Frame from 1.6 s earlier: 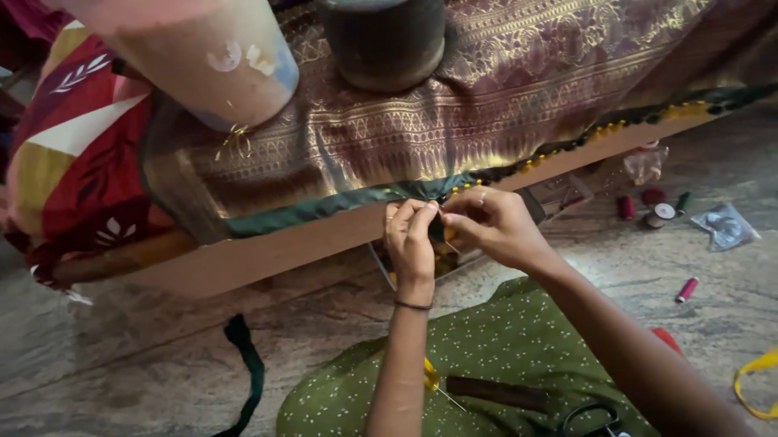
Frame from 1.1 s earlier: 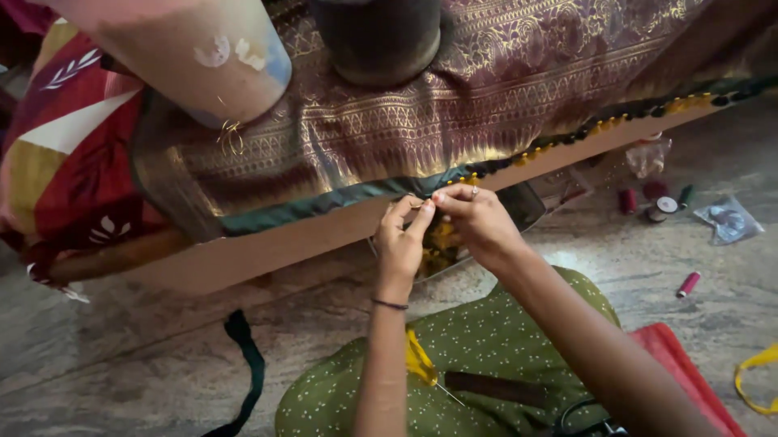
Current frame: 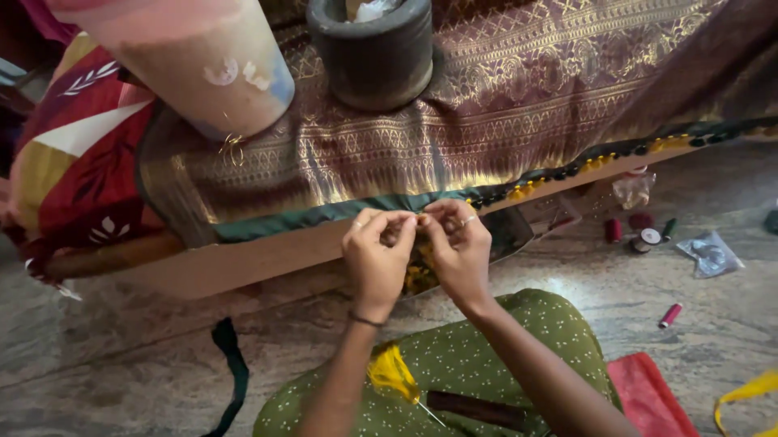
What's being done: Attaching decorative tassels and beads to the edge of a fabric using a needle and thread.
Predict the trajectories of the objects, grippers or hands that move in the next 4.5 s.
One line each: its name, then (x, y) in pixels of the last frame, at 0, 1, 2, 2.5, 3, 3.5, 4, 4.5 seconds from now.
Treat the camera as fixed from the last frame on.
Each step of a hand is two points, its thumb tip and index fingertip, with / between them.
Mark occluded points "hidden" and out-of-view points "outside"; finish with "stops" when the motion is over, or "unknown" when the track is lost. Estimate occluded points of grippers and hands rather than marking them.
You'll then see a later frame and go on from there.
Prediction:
black-handled scissors: (539, 426) (539, 426) (539, 426) (539, 426) (539, 426) (539, 426) (539, 426) (556, 421)
short dark green thread tuft on a needle: hidden hidden hidden hidden hidden hidden (411, 223) (430, 233)
left hand: (413, 218)/(410, 216) (403, 213)/(407, 217) (400, 209)/(393, 204) (399, 210)/(398, 213) (399, 205)/(415, 209) (410, 209)/(408, 229) (419, 226)/(404, 210) (415, 222)/(411, 223)
right hand: (427, 217)/(427, 212) (424, 225)/(426, 226) (414, 208)/(410, 203) (416, 218)/(416, 214) (443, 201)/(444, 199) (431, 209)/(433, 207) (493, 372)/(495, 371) outside/(559, 429)

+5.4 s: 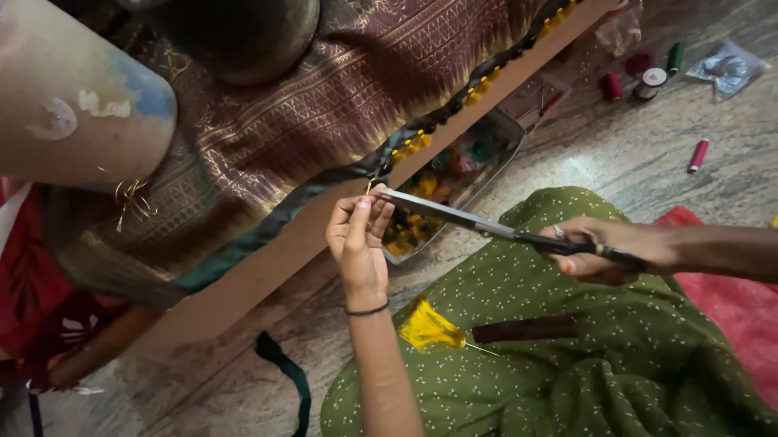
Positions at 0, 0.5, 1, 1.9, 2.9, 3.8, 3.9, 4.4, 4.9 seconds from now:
maroon and gold saree with tasselled edge: (334, 103) (334, 103) (334, 103) (334, 103) (334, 103) (334, 103) (334, 103) (334, 103) (314, 104)
black-handled scissors: (511, 234) (498, 228) (517, 211) (489, 170) (484, 174) (552, 337) stops
short dark green thread tuft on a needle: hidden hidden hidden hidden (396, 219) (408, 213) (414, 214) (545, 236) (545, 236)
left hand: (361, 202)/(365, 201) (364, 202)/(366, 204) (362, 178)/(356, 172) (377, 199)/(391, 191) (377, 198)/(391, 196) (384, 198)/(396, 193) (388, 199)/(398, 193) (371, 198)/(366, 199) (349, 175)/(356, 166)
right hand: (564, 270)/(572, 268) (536, 260)/(555, 262) (548, 242)/(560, 241) (540, 209)/(550, 167) (538, 199)/(559, 169) (459, 259)/(448, 221) (426, 235)/(429, 223) (569, 253)/(577, 249) (447, 184)/(438, 187)

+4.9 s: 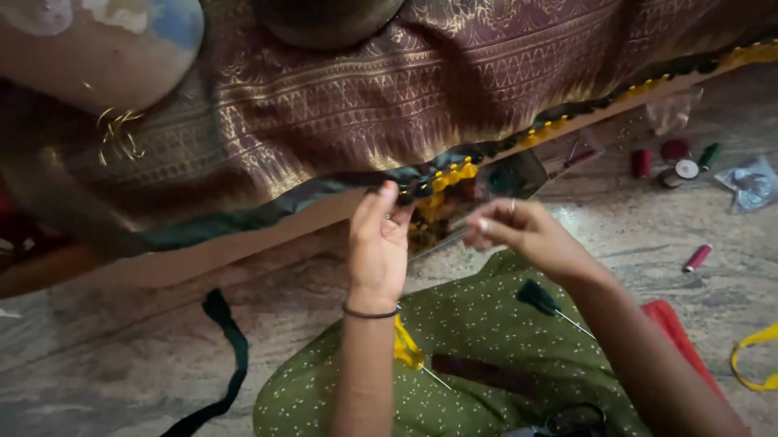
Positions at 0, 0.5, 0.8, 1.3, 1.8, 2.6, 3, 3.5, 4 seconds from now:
maroon and gold saree with tasselled edge: (383, 103) (388, 100) (381, 100) (389, 103) (389, 102) (415, 104) (439, 107) (419, 106) (421, 92)
left hand: (384, 189)/(395, 181) (408, 195)/(407, 198) (390, 195)/(401, 190) (411, 202)/(412, 195) (406, 205)/(407, 206) (403, 180)/(414, 182) (415, 179)/(432, 184) (438, 204)/(444, 210) (445, 197)/(467, 205)
right hand: (480, 229)/(468, 227) (433, 189)/(434, 177) (438, 204)/(441, 184) (457, 184)/(455, 179) (432, 207)/(429, 202) (440, 224)/(451, 225) (467, 236)/(469, 236) (641, 114)/(638, 108) (687, 96)/(672, 90)

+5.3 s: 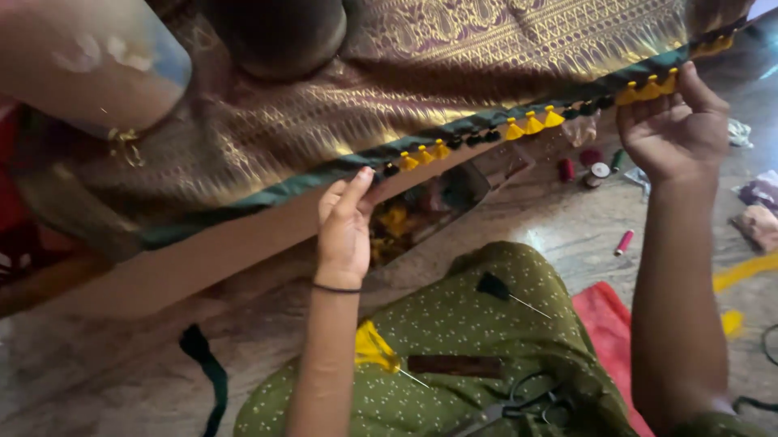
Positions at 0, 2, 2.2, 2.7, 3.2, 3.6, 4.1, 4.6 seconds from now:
maroon and gold saree with tasselled edge: (353, 97) (539, 94) stops
long dark green thread bundle: hidden outside outside (611, 350) (350, 375) (289, 401) outside (334, 435)
left hand: (358, 176)/(364, 177) outside/(762, 426) (697, 377)/(715, 314) (576, 364)/(578, 372) (298, 396)/(309, 394) outside (353, 363)/(331, 346) (452, 369)/(442, 360)
right hand: (693, 65)/(677, 66) (764, 348)/(769, 348) (723, 348)/(712, 338) (657, 317)/(647, 306) (464, 351)/(456, 352) (441, 318)/(442, 327) (374, 346)/(377, 343) (451, 367)/(444, 365)

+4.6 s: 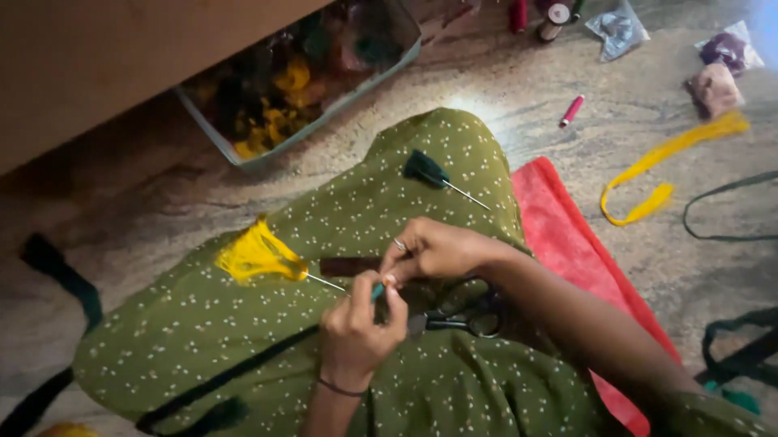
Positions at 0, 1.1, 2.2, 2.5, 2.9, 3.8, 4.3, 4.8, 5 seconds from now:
long dark green thread bundle: (237, 368) hidden (184, 376) (175, 395) (173, 403) (184, 401) (175, 400) (166, 399) (164, 399)
steel sewing needle: hidden hidden (346, 236) (348, 237) (335, 266) (367, 260) (343, 261) (328, 261) (325, 266)
left hand: (391, 285)/(379, 275) (391, 222)/(387, 217) (305, 249)/(306, 242) (303, 264)/(306, 255) (315, 277)/(318, 267) (326, 281)/(328, 273) (319, 273)/(321, 267) (304, 264)/(311, 260) (300, 263)/(308, 257)
right hand: (391, 283)/(384, 282) outside (359, 237)/(360, 229) (354, 239)/(358, 236) (335, 268)/(340, 260) (361, 265)/(373, 267) (358, 261)/(367, 262) (342, 267)/(344, 270) (339, 272)/(332, 270)

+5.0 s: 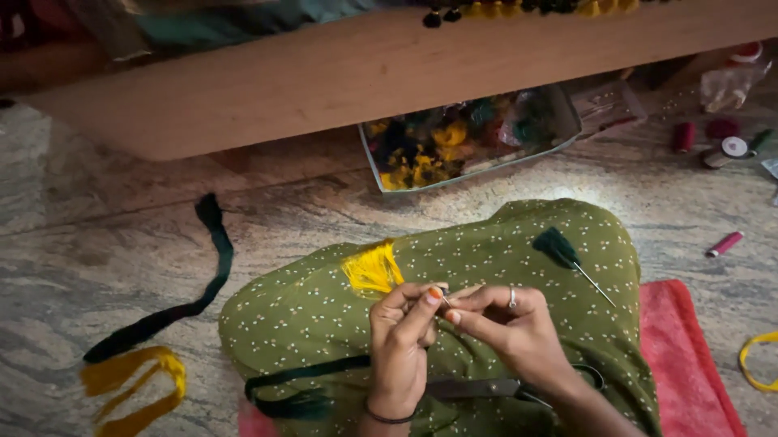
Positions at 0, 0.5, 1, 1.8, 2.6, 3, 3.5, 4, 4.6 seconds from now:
long dark green thread bundle: (295, 373) (288, 386) (291, 386) (284, 393) (293, 391) (301, 391) (318, 378) (310, 385) (327, 366)
steel sewing needle: (450, 306) hidden hidden hidden hidden (481, 333) (464, 276) (459, 297) (473, 266)
left hand: (432, 295)/(439, 292) (431, 293)/(436, 295) (455, 306)/(450, 288) (443, 292)/(445, 288) (485, 331)/(463, 306) (476, 301)/(460, 293) (439, 268)/(430, 260) (442, 286)/(442, 285) (447, 302)/(446, 299)
right hand: (461, 315)/(455, 311) (451, 299)/(448, 288) (462, 297)/(457, 297) (464, 295)/(453, 270) (468, 306)/(464, 306) (481, 287)/(475, 287) (473, 291)/(466, 290) (472, 306)/(468, 295) (480, 273)/(477, 266)

